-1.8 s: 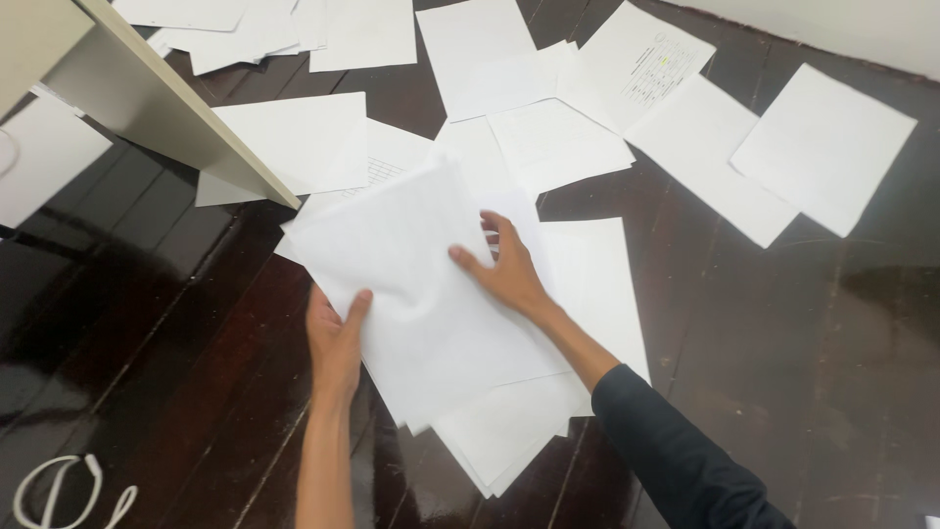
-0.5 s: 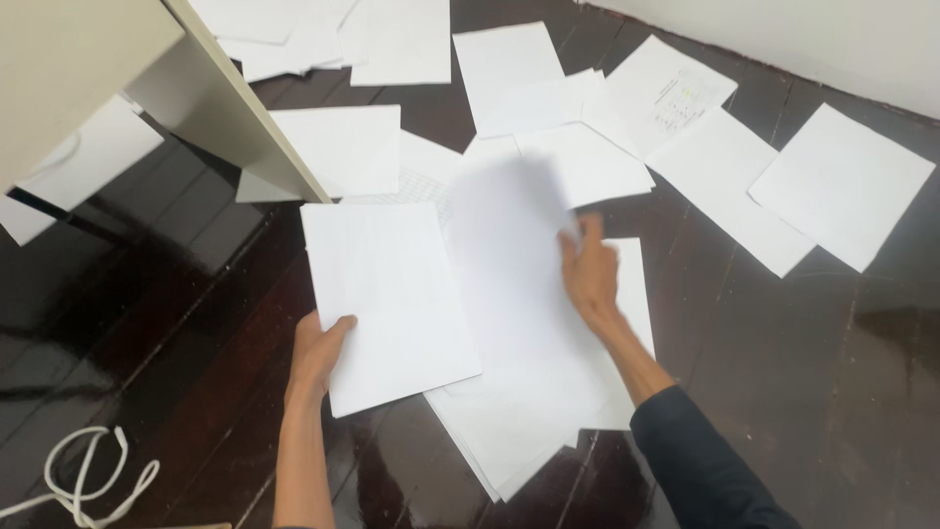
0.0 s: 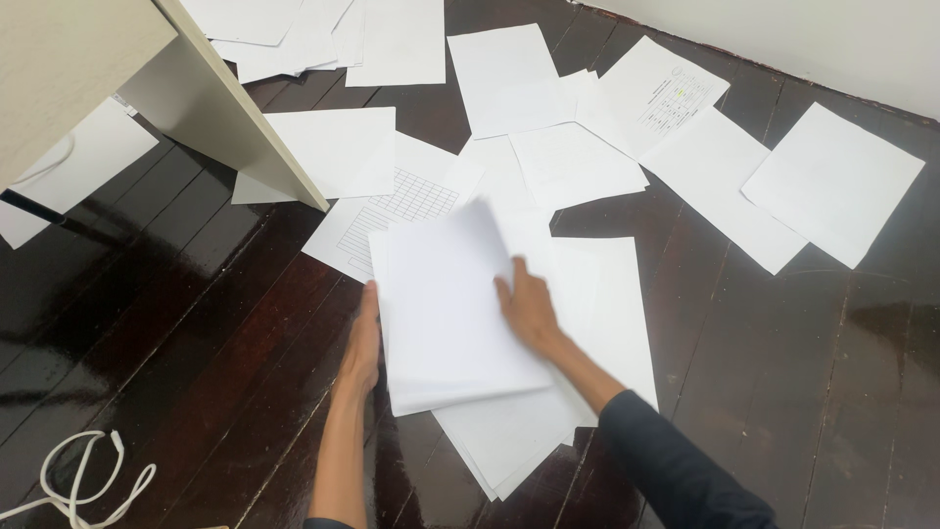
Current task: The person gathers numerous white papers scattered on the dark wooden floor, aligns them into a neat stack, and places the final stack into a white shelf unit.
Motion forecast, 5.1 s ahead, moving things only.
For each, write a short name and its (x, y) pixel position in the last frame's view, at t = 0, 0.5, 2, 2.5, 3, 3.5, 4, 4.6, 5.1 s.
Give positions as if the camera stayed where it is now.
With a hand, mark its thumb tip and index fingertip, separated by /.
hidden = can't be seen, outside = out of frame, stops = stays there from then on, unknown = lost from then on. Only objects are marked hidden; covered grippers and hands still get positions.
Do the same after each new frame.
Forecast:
stack of white papers: (458, 316) (464, 210) (427, 335) (450, 320) (457, 325) (470, 333) (469, 319) (376, 332) (435, 333)
thin bunch of white papers: hidden hidden hidden hidden hidden hidden hidden (495, 351) (547, 230)
left hand: (383, 294)/(387, 297) (424, 270)/(400, 242) (411, 316)/(396, 286) (415, 317)/(418, 297) (433, 305)/(423, 305) (438, 311)/(425, 310) (438, 314)/(431, 310) (340, 327)/(333, 319) (405, 330)/(383, 303)
right hand: (498, 281)/(514, 263) (534, 205)/(542, 184) (448, 295)/(428, 264) (536, 246)/(543, 224) (559, 277)/(572, 250) (517, 291)/(527, 257) (526, 278)/(533, 246) (495, 336)/(545, 300) (587, 214)/(593, 216)

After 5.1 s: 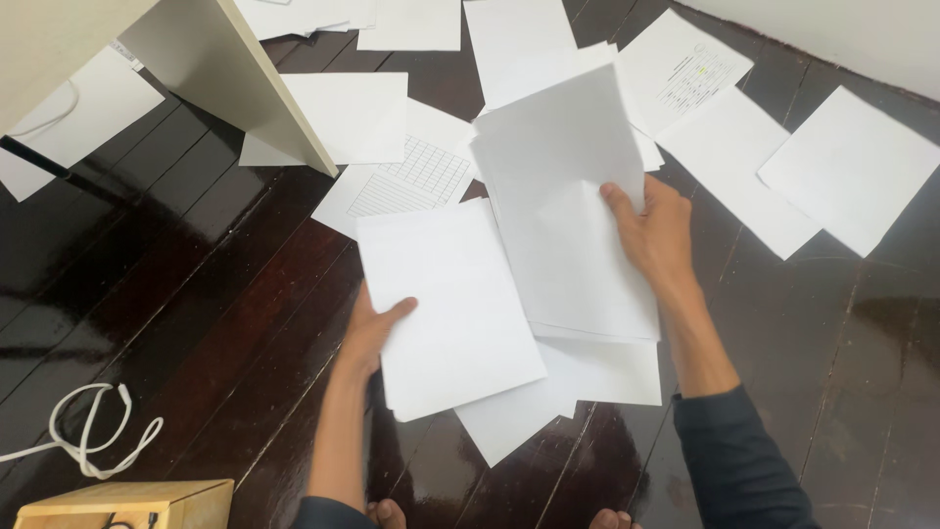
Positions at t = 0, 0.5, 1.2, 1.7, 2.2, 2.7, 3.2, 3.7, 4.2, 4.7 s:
stack of white papers: (445, 306) (432, 332) (423, 335) (459, 332) (477, 337) (481, 330) (504, 158) (502, 222) (424, 273) (429, 311)
thin bunch of white papers: (566, 206) (531, 214) hidden hidden hidden hidden hidden hidden hidden hidden
blank white sheet: (614, 367) (614, 367) (614, 367) (614, 367) (614, 367) (614, 367) (614, 367) (614, 367) (614, 367) (584, 322)
left hand: (415, 300)/(394, 274) (412, 278)/(383, 258) (390, 331)/(376, 307) (462, 352)/(413, 345) (459, 360)/(419, 354) (454, 350)/(414, 342) (457, 229)/(415, 183) (453, 260)/(425, 227) (385, 287)/(378, 266) (389, 319)/(381, 297)
right hand: (608, 190)/(613, 193) (579, 190)/(585, 195) (515, 319)/(566, 284) (512, 308)/(547, 317) (518, 321)/(540, 299) (513, 312)/(539, 280) (591, 210)/(599, 166) (570, 246)/(573, 229) (547, 296)/(598, 240) (550, 295)/(586, 246)

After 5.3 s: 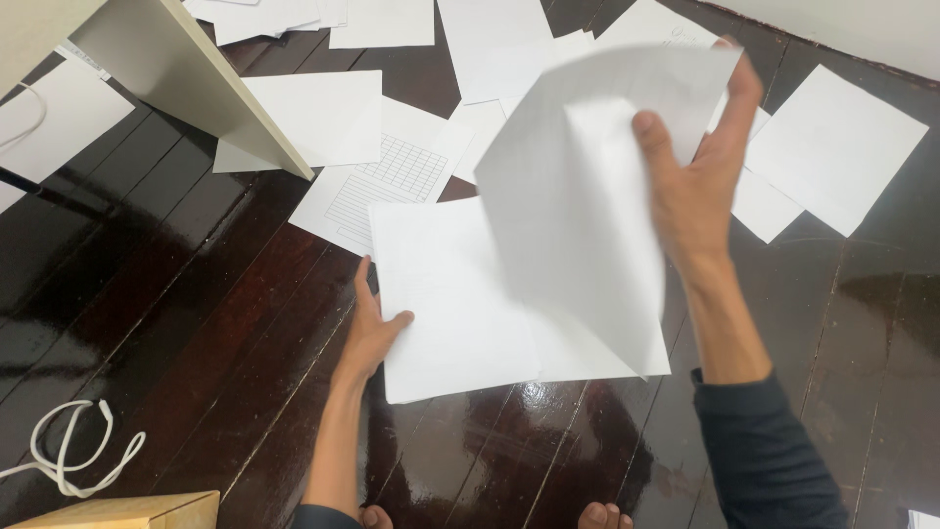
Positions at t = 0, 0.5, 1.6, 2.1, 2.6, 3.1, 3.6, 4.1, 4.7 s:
stack of white papers: (448, 301) (476, 310) (463, 334) (474, 311) (496, 199) (852, 289) outside outside outside
blank white sheet: (587, 198) (483, 302) hidden hidden hidden hidden hidden hidden hidden
blank white sheet: (587, 353) (587, 353) (575, 165) (476, 306) hidden hidden hidden hidden hidden
left hand: (409, 314)/(371, 261) (414, 285)/(416, 284) (419, 293)/(404, 271) (418, 286)/(407, 281) (431, 260)/(407, 229) (696, 305)/(678, 268) outside outside (831, 89)/(819, 93)
right hand: (640, 120)/(717, 60) (506, 233)/(522, 180) (678, 53)/(698, 65) (515, 234)/(530, 224) (556, 204)/(568, 171) (865, 363)/(877, 346) outside outside outside

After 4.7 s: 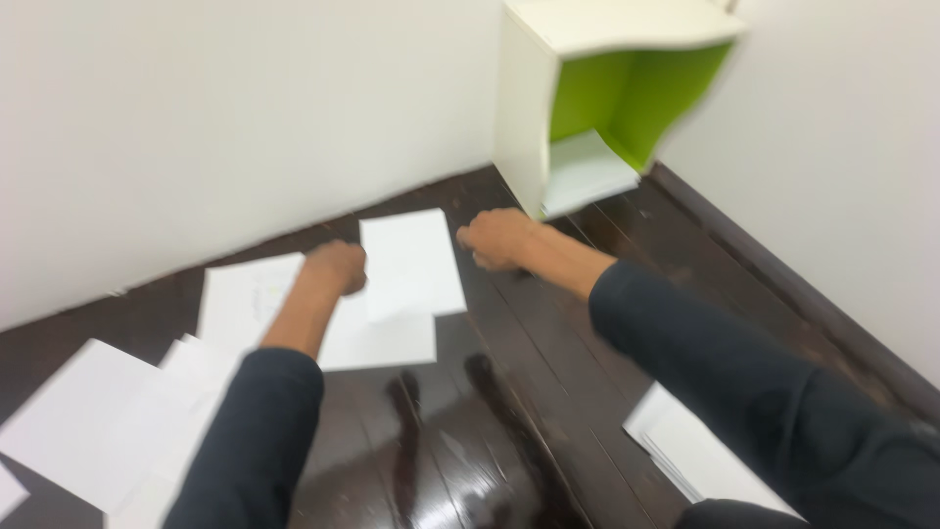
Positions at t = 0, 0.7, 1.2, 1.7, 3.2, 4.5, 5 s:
blank white paper: (411, 264) (411, 264) (411, 264) (411, 256) (296, 347) (261, 390) (280, 381)
blank white sheet: (367, 331) (367, 331) (367, 331) (367, 331) (357, 279) hidden hidden
printed sheet with yellow highlight: (247, 301) (247, 301) (247, 301) (247, 301) (247, 301) (291, 299) (257, 261)
left hand: (351, 277)/(352, 277) (371, 300)/(377, 301) (386, 304)/(387, 304) (382, 305)/(382, 309) (274, 364)/(272, 362) (244, 414)/(224, 419) (243, 405)/(236, 411)
right hand: (480, 255)/(473, 246) (432, 276)/(430, 267) (406, 306)/(421, 280) (395, 311)/(411, 279) (360, 279)/(369, 276) (319, 311)/(329, 263) (283, 288)/(280, 286)

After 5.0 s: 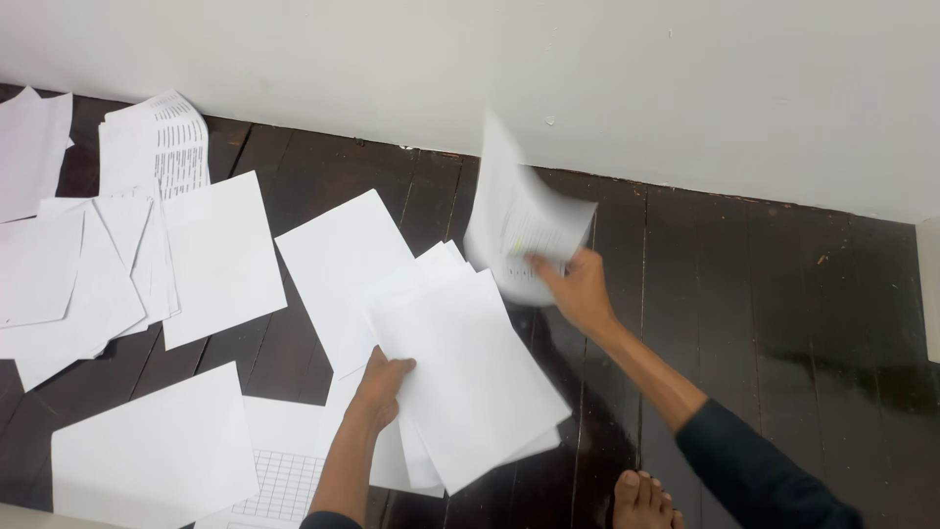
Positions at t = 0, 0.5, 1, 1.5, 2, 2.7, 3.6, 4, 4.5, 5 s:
blank white paper: (467, 379) (474, 401) (465, 369) (452, 368) (470, 346) (468, 264) (377, 334) (369, 350) (402, 385) (408, 358)
printed sheet with yellow highlight: (524, 220) (470, 396) (476, 356) (478, 291) (466, 355) (468, 267) (377, 333) (370, 348) (378, 363) hidden
thin bunch of white papers: (481, 363) (481, 363) (481, 363) (481, 363) (481, 363) (481, 363) (461, 346) (481, 339) (445, 289) (411, 350)
left hand: (412, 362)/(399, 348) (403, 338)/(414, 352) (416, 354)/(406, 340) (417, 364)/(411, 353) (430, 347)/(425, 335) (426, 285)/(398, 277) (337, 350)/(327, 331) (322, 366)/(319, 348) (362, 372)/(359, 348) (368, 375)/(351, 362)
right hand: (529, 262)/(524, 251) (512, 382)/(496, 394) (542, 304)/(527, 302) (542, 356)/(509, 291) (471, 352)/(482, 325) (521, 275)/(522, 257) (473, 370)/(508, 332) (516, 323)/(532, 299) (515, 292)/(513, 284) (464, 358)/(466, 354)

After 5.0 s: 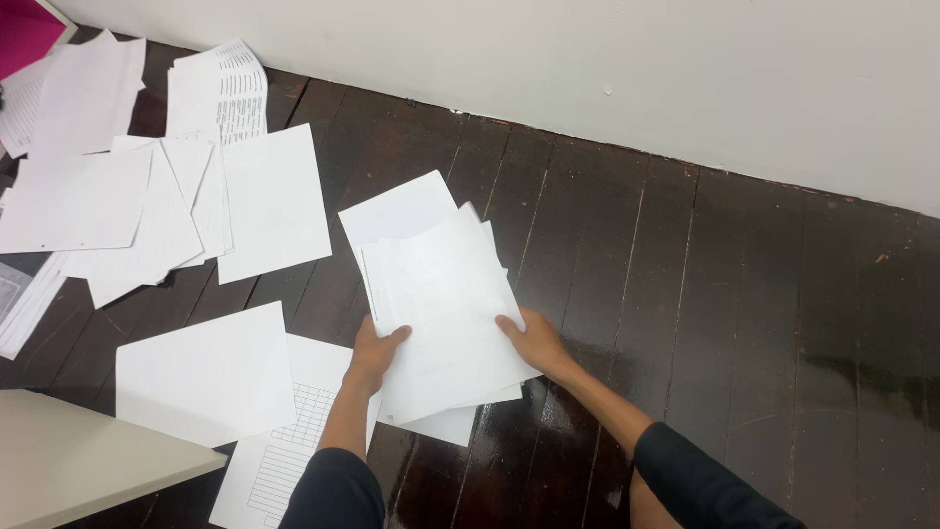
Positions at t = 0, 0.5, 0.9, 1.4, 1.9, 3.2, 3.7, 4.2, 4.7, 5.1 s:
blank white paper: (445, 316) (457, 239) (461, 244) (456, 231) (458, 246) (359, 370) (366, 390) (345, 410) (363, 387) (341, 399)
blank white sheet: (394, 213) (394, 213) (394, 213) (394, 213) (394, 213) (356, 306) (343, 323) (278, 414) (322, 476) (319, 458)
blank white sheet: (441, 426) (441, 426) (441, 426) (441, 426) (441, 426) (441, 426) (455, 384) (490, 438) (481, 477) (473, 467)
left hand: (406, 328)/(390, 317) (416, 275)/(406, 255) (421, 273)/(384, 243) (415, 263)/(387, 246) (418, 278)/(396, 260) (308, 414)/(299, 390) (330, 447)/(319, 424) (319, 436)/(317, 416) (318, 424)/(314, 414) (301, 440)/(297, 425)
right hand: (499, 319)/(500, 318) (527, 257)/(524, 233) (522, 268)/(528, 254) (520, 274)/(527, 261) (518, 271)/(520, 261) (447, 294)/(490, 237) (426, 265)/(432, 239) (410, 292)/(426, 272) (427, 368)/(431, 322) (465, 327)/(463, 315)

